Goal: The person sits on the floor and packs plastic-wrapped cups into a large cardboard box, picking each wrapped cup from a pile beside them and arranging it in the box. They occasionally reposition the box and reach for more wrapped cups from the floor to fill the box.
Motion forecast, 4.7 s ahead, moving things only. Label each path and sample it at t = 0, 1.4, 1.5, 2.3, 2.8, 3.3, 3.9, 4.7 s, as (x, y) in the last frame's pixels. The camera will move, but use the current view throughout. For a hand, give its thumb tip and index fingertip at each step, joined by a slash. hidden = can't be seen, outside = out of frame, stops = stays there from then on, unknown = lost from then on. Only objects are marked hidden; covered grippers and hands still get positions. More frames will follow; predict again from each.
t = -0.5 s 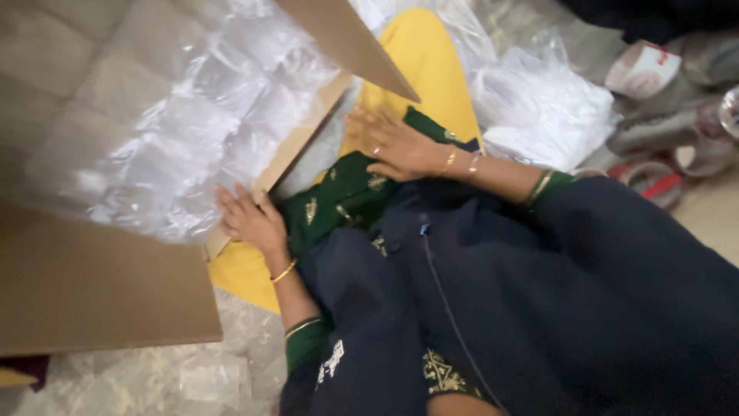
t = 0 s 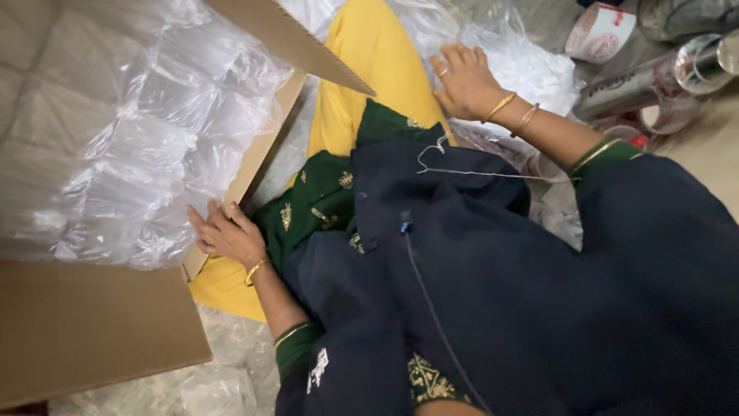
crumpled translucent white plastic bag: (508, 64) (455, 4) outside stops
left hand: (231, 205)/(210, 201) (232, 206)/(217, 201) (232, 205)/(217, 200) (239, 199)/(223, 195) (239, 197)/(224, 194) (241, 194)/(226, 191) (268, 218)/(236, 216) (260, 223)/(211, 254)

